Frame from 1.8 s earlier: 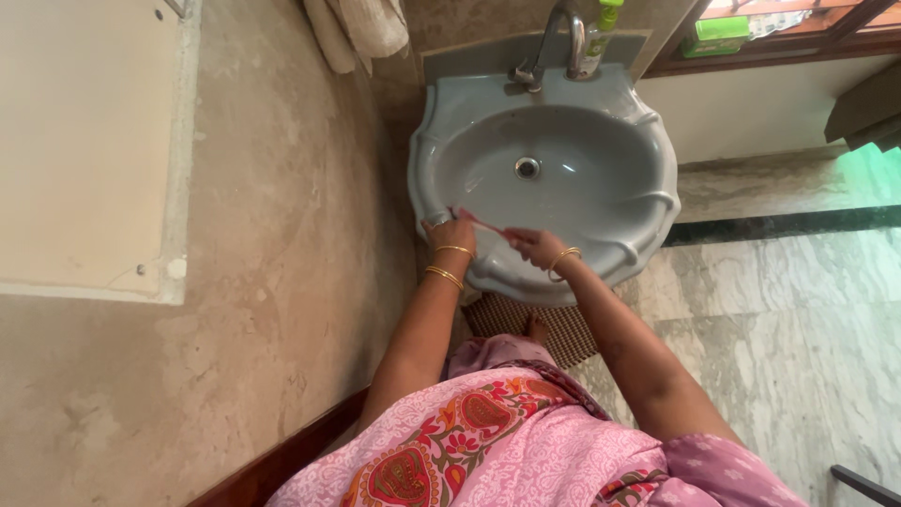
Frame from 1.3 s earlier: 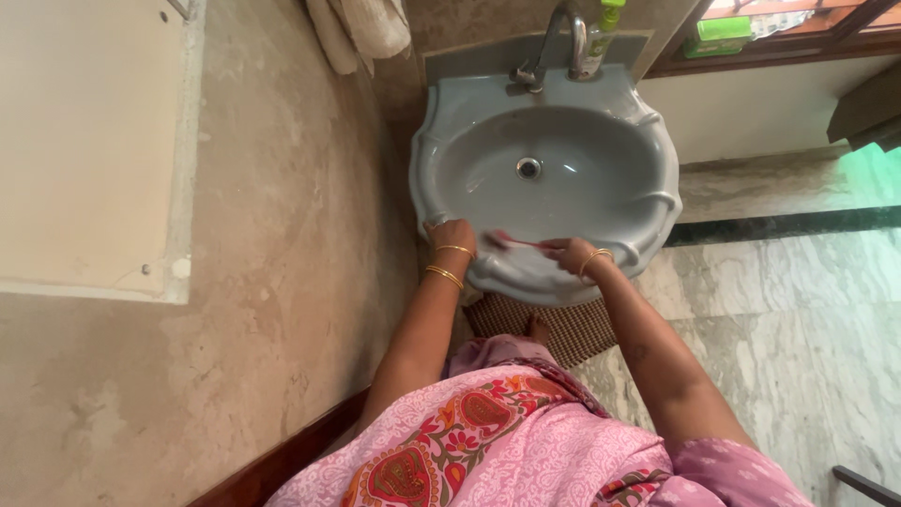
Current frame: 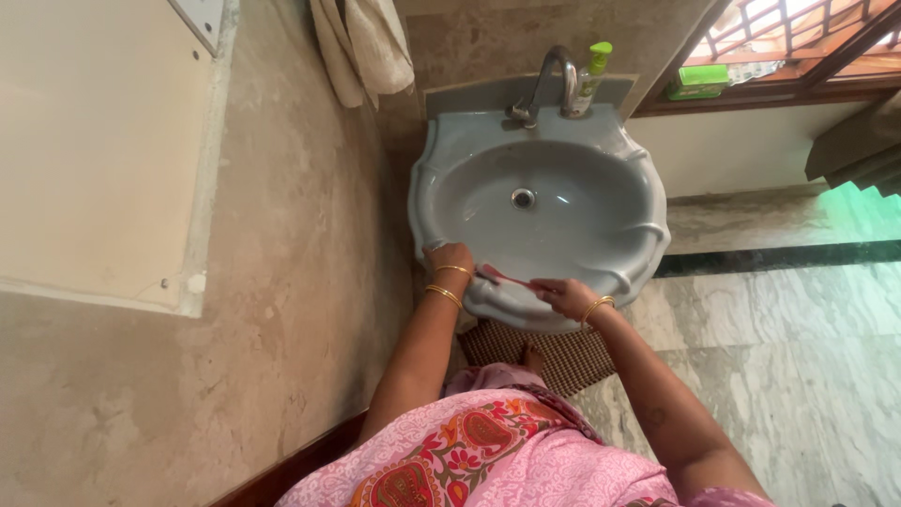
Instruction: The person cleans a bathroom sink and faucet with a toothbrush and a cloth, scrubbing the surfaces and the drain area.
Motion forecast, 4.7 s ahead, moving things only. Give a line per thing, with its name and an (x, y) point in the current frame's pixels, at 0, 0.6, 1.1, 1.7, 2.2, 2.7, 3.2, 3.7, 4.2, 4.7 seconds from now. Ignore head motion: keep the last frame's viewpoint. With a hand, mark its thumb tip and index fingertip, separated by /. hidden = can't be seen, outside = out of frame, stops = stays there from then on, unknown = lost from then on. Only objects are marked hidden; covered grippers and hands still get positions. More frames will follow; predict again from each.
red and white scrub brush: (514, 280) (533, 289) (526, 284) (562, 284) (571, 291) (605, 282) (609, 264) (576, 250) (550, 251) (563, 243)
left hand: (467, 269)/(460, 258) (470, 282)/(456, 261) (470, 284)/(455, 262) (473, 283)/(454, 262) (473, 284)/(452, 259) (474, 285)/(452, 260) (475, 284)/(453, 260) (474, 285)/(451, 255) (473, 284)/(442, 233) (470, 283)/(426, 234)
right hand: (542, 294)/(539, 283) (556, 294)/(555, 287) (557, 296)/(552, 287) (570, 294)/(567, 285) (584, 294)/(577, 285) (614, 293)/(609, 286) (612, 278)/(612, 267) (589, 253)/(591, 247) (568, 255)/(570, 253) (586, 247)/(581, 242)

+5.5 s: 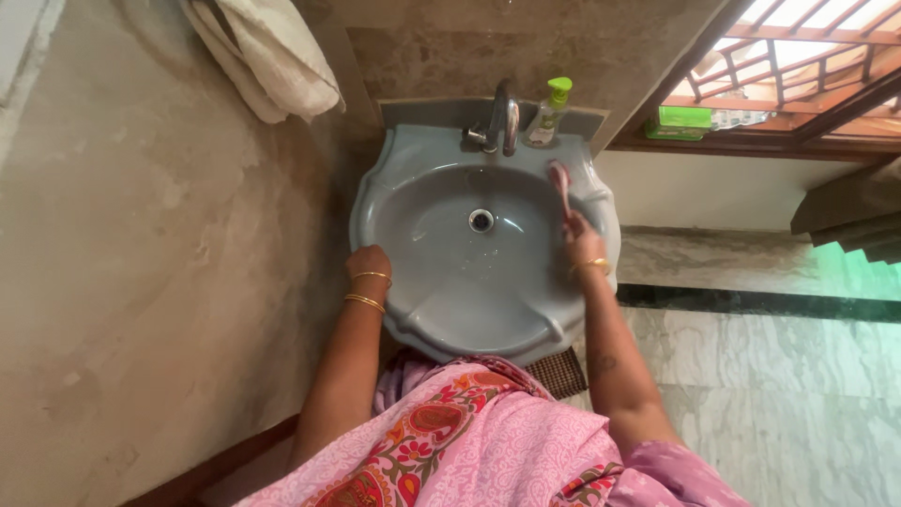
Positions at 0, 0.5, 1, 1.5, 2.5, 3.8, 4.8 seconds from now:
red and white scrub brush: (566, 201) (448, 189) (480, 186) (477, 182) (480, 196) (579, 200) (549, 202)
left hand: (378, 255)/(378, 261) (376, 256)/(377, 262) (374, 256)/(376, 262) (454, 228)/(444, 199) (394, 243)/(374, 207) (417, 270)/(398, 229) (412, 254)/(423, 238)
right hand: (563, 225)/(570, 210) (461, 226)/(457, 201) (474, 218)/(479, 190) (488, 211)/(484, 187) (484, 226)/(488, 206) (575, 224)/(586, 211) (549, 237)/(555, 217)

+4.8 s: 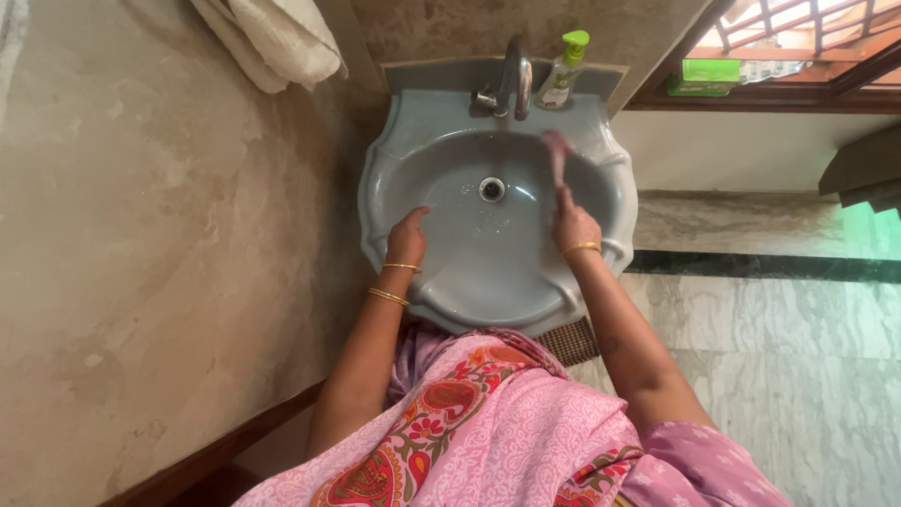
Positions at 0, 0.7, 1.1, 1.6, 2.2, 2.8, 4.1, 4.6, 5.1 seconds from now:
red and white scrub brush: (559, 169) (562, 150) (557, 142) (564, 141) (540, 148) (564, 157) (565, 196) (584, 229) (437, 287)
left hand: (415, 227)/(426, 210) (427, 237)/(420, 213) (400, 246)/(385, 217) (400, 257)/(383, 220) (400, 258)/(384, 220) (402, 259)/(384, 221) (412, 250)/(387, 215) (404, 247)/(383, 218) (383, 333)/(349, 290)
right hand: (558, 207)/(565, 186) (556, 195)/(565, 170) (556, 174)/(567, 154) (562, 166)/(574, 152) (531, 177)/(546, 159) (558, 168)/(556, 172) (561, 217)/(565, 207) (579, 244)/(579, 234) (462, 315)/(463, 295)

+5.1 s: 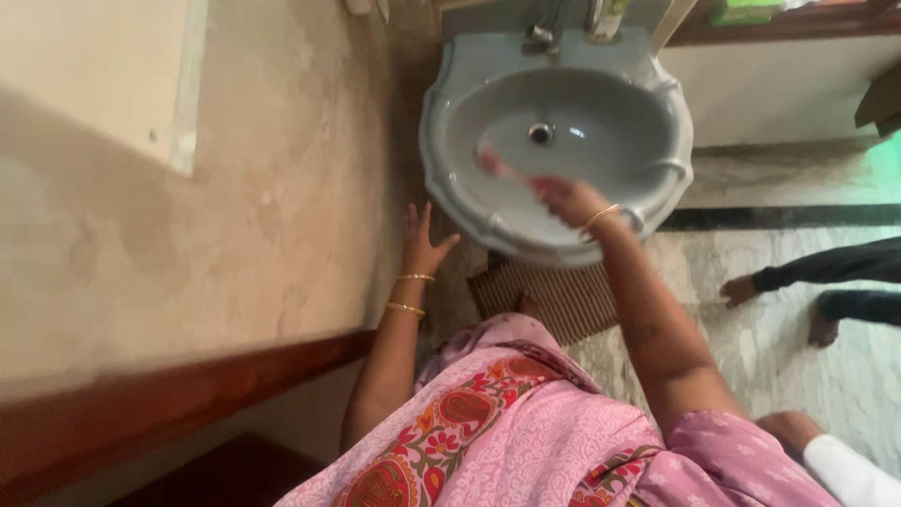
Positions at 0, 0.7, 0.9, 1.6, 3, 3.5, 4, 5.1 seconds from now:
red and white scrub brush: (515, 175) (597, 186) (620, 178) (639, 191) (699, 258) (562, 252) (591, 240) (598, 238)
left hand: (459, 235)/(425, 197) (504, 227)/(472, 191) (538, 229)/(509, 195) (561, 256)/(534, 220) (552, 263)/(551, 252) unknown
right hand: (542, 195)/(538, 183) (613, 216)/(617, 212) (636, 213)/(639, 206) (658, 231)/(661, 224) (686, 266)/(689, 250) (573, 272)/(575, 265) (595, 249)/(599, 243) (588, 259)/(591, 249)

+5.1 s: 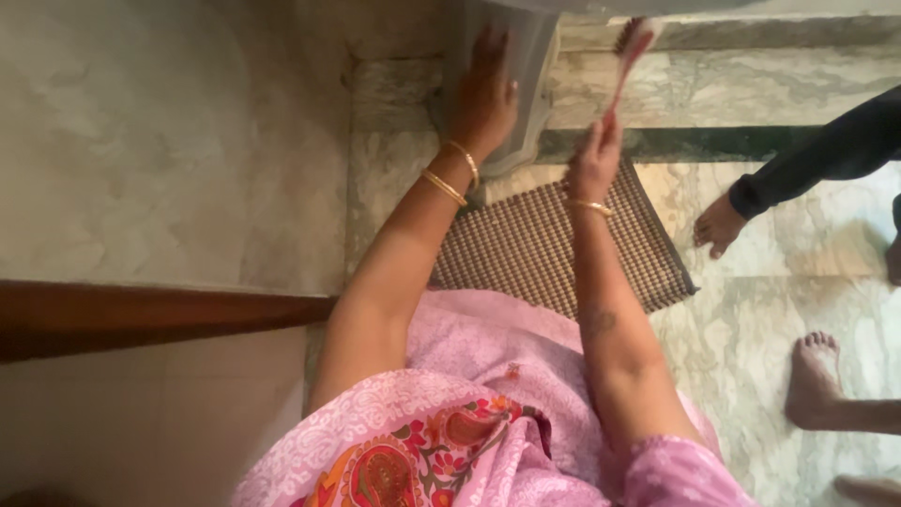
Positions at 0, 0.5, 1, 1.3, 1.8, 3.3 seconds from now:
red and white scrub brush: (619, 85) (521, 160) (542, 103) (588, 71) (523, 146) (468, 170)
left hand: (512, 82)/(503, 29) (514, 50)/(525, 5) (522, 63)/(523, 4) (514, 72)/(512, 8) (503, 103)/(496, 38) (437, 196)/(409, 147)
right hand: (594, 130)/(604, 111) (519, 176)/(516, 165) (539, 126)/(528, 130) (573, 96)/(586, 76) (528, 171)/(532, 153) (479, 199)/(469, 161)

